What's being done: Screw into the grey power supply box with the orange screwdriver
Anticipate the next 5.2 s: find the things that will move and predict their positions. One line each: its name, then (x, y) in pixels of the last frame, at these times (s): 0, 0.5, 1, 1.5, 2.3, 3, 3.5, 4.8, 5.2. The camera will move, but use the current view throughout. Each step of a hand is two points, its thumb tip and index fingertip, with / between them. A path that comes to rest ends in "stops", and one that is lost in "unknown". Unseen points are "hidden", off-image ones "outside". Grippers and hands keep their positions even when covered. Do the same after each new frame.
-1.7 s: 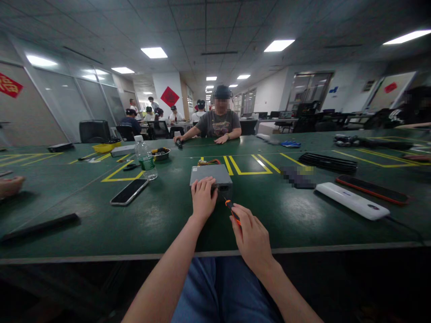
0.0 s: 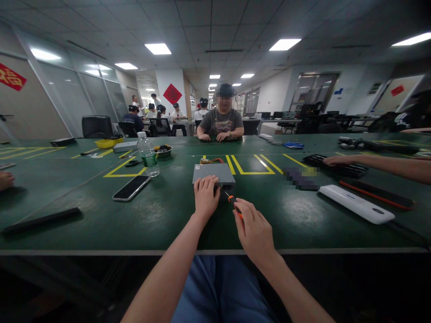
right hand: (237, 213)/(234, 205) (231, 218)/(231, 207) (236, 210)/(233, 205) (233, 209)/(236, 204) (231, 210)/(228, 202) (229, 210)/(229, 202) (227, 210)/(227, 196) (235, 214)/(232, 205) (237, 211)/(241, 216)

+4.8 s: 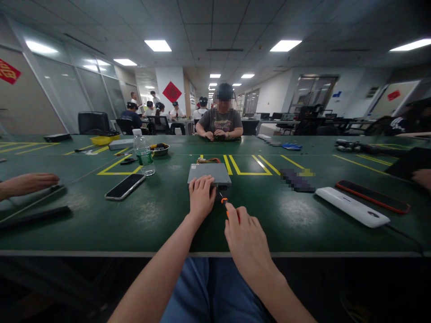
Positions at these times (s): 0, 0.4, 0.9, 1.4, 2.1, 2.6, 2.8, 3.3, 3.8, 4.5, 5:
orange and black screwdriver: (226, 204) (228, 206) (226, 212) (222, 216) (234, 211) (243, 210) (244, 210) (240, 212) (240, 212) (240, 213) (241, 209)
left hand: (214, 188)/(215, 180) (213, 188)/(215, 180) (213, 188)/(215, 180) (213, 188)/(215, 181) (213, 188)/(215, 180) (212, 188)/(215, 180) (212, 187)/(216, 180) (195, 178)/(186, 173) (195, 179)/(189, 173) (211, 191)/(217, 178) (210, 191)/(216, 181)
right hand: (229, 216)/(227, 206) (231, 213)/(236, 218) (227, 222)/(229, 215) (221, 227)/(219, 213) (243, 221)/(239, 213) (251, 220)/(249, 213) (251, 221)/(249, 213) (243, 223)/(242, 214) (243, 224)/(243, 216) (244, 223)/(243, 216) (243, 220)/(241, 213)

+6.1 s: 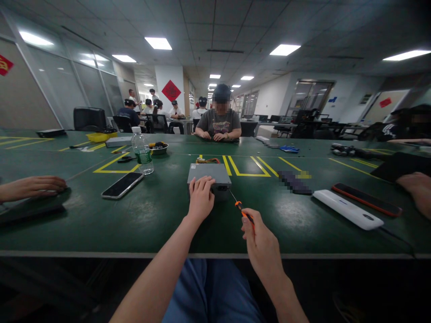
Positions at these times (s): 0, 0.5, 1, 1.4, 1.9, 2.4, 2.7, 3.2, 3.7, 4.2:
orange and black screwdriver: (241, 209) (240, 206) (243, 206) (238, 208) (239, 207) (239, 211) (239, 213) (229, 213) (230, 214) (226, 211)
right hand: (245, 219)/(242, 213) (240, 216)/(240, 208) (249, 213)/(247, 210) (240, 219)/(237, 212) (241, 215)/(239, 215) (240, 217)/(240, 213) (237, 221)/(242, 213) (230, 225)/(231, 216) (229, 223)/(230, 215) (227, 224)/(230, 210)

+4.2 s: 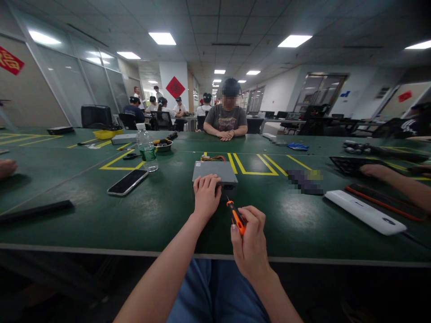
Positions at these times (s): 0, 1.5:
right hand: (235, 226)/(238, 211) (233, 216)/(230, 205)

